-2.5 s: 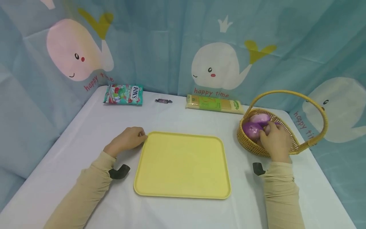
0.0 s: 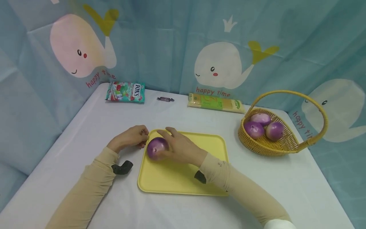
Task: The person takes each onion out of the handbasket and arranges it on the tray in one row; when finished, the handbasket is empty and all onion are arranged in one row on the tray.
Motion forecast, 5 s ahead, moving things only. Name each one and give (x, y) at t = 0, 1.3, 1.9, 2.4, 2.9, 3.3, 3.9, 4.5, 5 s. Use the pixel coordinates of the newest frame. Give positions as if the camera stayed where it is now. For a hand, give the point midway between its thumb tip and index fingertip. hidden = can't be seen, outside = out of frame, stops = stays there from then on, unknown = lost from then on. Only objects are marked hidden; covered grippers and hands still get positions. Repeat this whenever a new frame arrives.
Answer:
purple onion: (254, 130) (253, 127) (200, 147) (186, 154) (182, 151) (181, 149) (181, 149) (178, 149) (176, 147)
right hand: (154, 143) (251, 124) (198, 148) (182, 156) (177, 153) (176, 151) (177, 152) (174, 151) (172, 150)

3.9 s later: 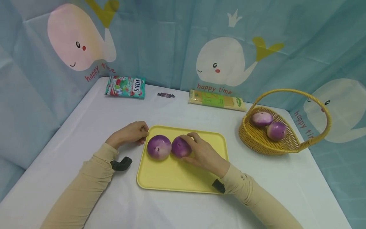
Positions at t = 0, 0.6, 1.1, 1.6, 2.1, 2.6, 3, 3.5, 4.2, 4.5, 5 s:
purple onion: (276, 131) (276, 131) (276, 131) (276, 131) (276, 131) (276, 131) (276, 131) (275, 130) (274, 128) (273, 124) (219, 136)
right hand: (177, 149) (174, 149) (172, 147) (173, 145) (172, 145) (173, 146) (199, 127) (266, 115) (272, 129) (271, 120) (218, 137)

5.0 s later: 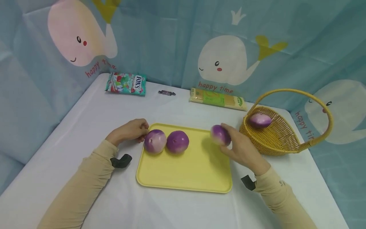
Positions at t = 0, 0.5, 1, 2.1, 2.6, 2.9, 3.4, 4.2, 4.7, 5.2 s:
purple onion: (220, 135) (204, 145) (203, 146) (198, 145) stops
right hand: (219, 136) (200, 149) (200, 149) (194, 148) (194, 148) (194, 148) (240, 118) (252, 124) (257, 121) (249, 123)

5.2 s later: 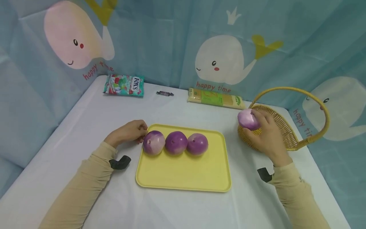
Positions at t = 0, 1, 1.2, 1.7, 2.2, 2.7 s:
pale purple onion: (249, 120) (219, 148) stops
right hand: (247, 121) (216, 151) (215, 151) (211, 151) stops

